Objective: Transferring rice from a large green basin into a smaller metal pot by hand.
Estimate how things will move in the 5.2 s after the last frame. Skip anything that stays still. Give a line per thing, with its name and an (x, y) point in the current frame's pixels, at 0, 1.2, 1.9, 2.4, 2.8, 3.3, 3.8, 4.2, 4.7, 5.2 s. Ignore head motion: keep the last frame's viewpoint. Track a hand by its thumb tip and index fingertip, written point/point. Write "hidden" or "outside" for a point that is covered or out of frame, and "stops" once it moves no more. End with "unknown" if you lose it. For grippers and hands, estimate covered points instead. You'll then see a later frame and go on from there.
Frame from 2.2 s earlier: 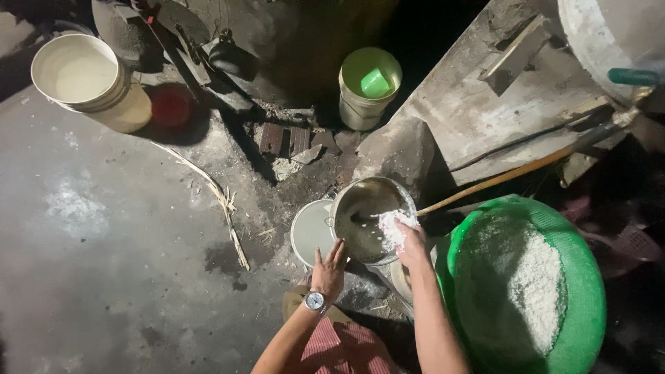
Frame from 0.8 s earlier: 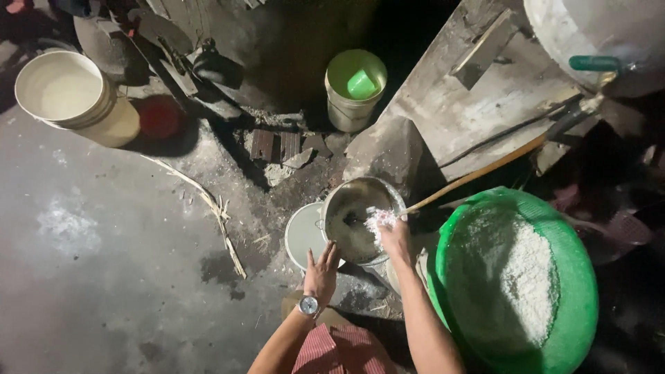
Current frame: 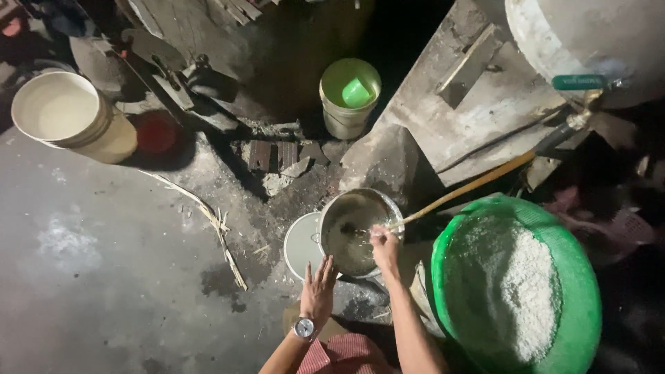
handful of white rice: (378, 233) (345, 255) (376, 246) (365, 237) (368, 236) (368, 235) hidden hidden hidden hidden
handful of white rice: hidden hidden hidden hidden hidden hidden hidden hidden (502, 270) (451, 285)
left hand: (329, 293)/(339, 265) (327, 294)/(340, 264) (325, 292)/(339, 265) (331, 293)/(338, 267) (321, 297)/(333, 268) (321, 298)/(329, 269) (321, 294)/(337, 265) (323, 295)/(337, 267) (309, 298)/(328, 265) (322, 295)/(329, 260)
right hand: (373, 236)/(373, 227) (337, 251)/(345, 245) (379, 236)/(392, 242) (365, 235)/(381, 234) (364, 236)/(362, 241) (362, 238)/(368, 238) (352, 228)/(358, 217) (465, 258)/(463, 250) (503, 277)/(501, 267) (471, 272)/(456, 279)

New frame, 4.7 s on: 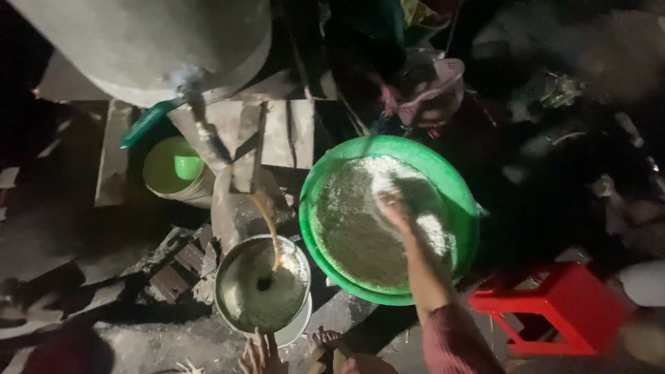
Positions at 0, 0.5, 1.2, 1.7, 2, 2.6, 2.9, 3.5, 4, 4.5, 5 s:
handful of white rice: (386, 190) (360, 242) (344, 225) (271, 279) (272, 284) (274, 275) (272, 272) (265, 271) (264, 266) hidden hidden
left hand: (285, 362)/(268, 327) (291, 348)/(267, 320) (290, 356)/(271, 324) (281, 358)/(271, 325) (282, 355)/(271, 324) (283, 352)/(272, 324) (285, 352)/(272, 324) (287, 353)/(271, 324) stops
right hand: (390, 194)/(384, 188) (359, 221)/(361, 232) (348, 212)/(338, 209) (268, 263)/(264, 273) (267, 269)/(264, 278) (263, 275)/(269, 272) (264, 275)/(281, 256) (264, 273)/(273, 262) (259, 273)/(263, 268) (275, 254)/(271, 255) (341, 226)/(341, 213)

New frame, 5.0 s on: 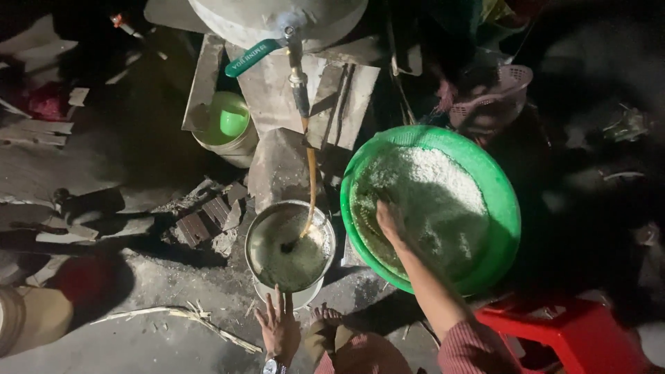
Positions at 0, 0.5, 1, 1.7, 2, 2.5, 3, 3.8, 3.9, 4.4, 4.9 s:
handful of white rice: hidden (398, 247) (406, 216) (301, 249) (304, 248) (307, 243) (302, 243) (298, 242) stops
right hand: (371, 214)/(373, 202) (389, 225)/(392, 227) (418, 205)/(405, 201) (306, 232)/(294, 237) (305, 232)/(293, 241) (306, 224)/(293, 232) (297, 236)/(290, 239) (292, 236)/(293, 233) (293, 236)/(306, 231) (288, 242)/(311, 227) (294, 237)/(305, 229)

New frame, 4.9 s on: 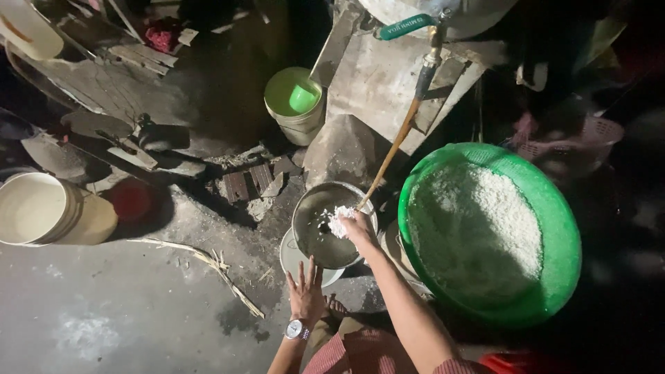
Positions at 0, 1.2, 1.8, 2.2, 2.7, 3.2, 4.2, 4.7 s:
handful of white rice: (341, 220) hidden hidden (329, 242) (348, 229) (349, 227) (349, 220) (344, 219)
left hand: (319, 292)/(322, 264) (330, 292)/(323, 263) (332, 284)/(324, 260) (317, 290)/(322, 261) (328, 291)/(321, 262) (322, 293)/(320, 263) stops
right hand: (340, 217)/(351, 214) (347, 239)/(343, 238) (319, 257)/(328, 243) (321, 233)/(319, 243) (349, 215)/(339, 216) (347, 213)/(346, 218) (344, 219)/(356, 216) (342, 212)/(358, 208)

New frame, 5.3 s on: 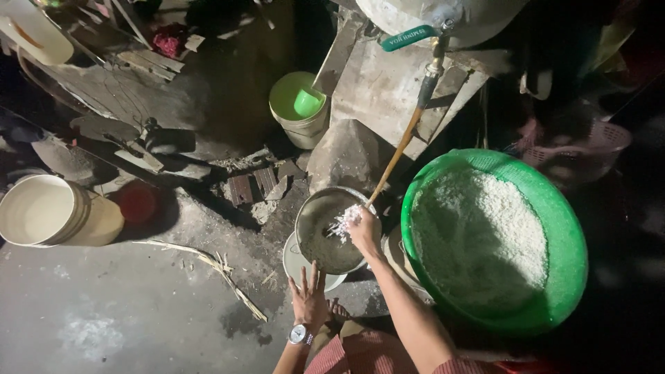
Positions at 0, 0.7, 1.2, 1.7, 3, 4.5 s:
handful of white rice: hidden hidden hidden (467, 282) (440, 228) (350, 236)
right hand: (350, 219)/(352, 213) (347, 224)/(346, 217) (517, 258)/(521, 271) (506, 289)/(473, 275) (464, 214)/(440, 206) (356, 223)/(344, 226)

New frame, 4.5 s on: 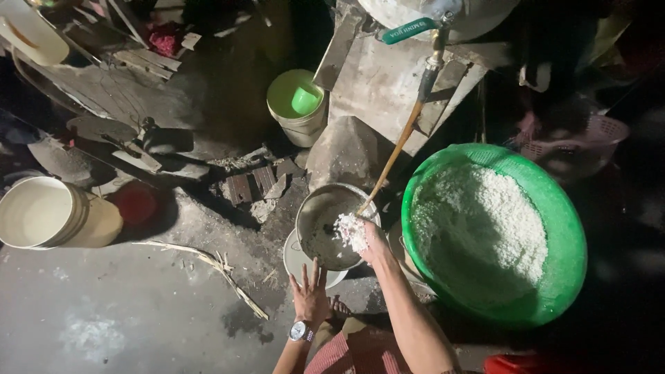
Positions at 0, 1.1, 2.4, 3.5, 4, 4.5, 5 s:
handful of white rice: (351, 232) (351, 225) (347, 221) hidden (335, 239) (348, 231) (351, 226)
right hand: (356, 219)/(344, 222) (350, 223)/(377, 218) (345, 224)/(347, 222) (322, 258)/(330, 245) (333, 233)/(330, 235) (344, 224)/(344, 224) (350, 219)/(368, 217)

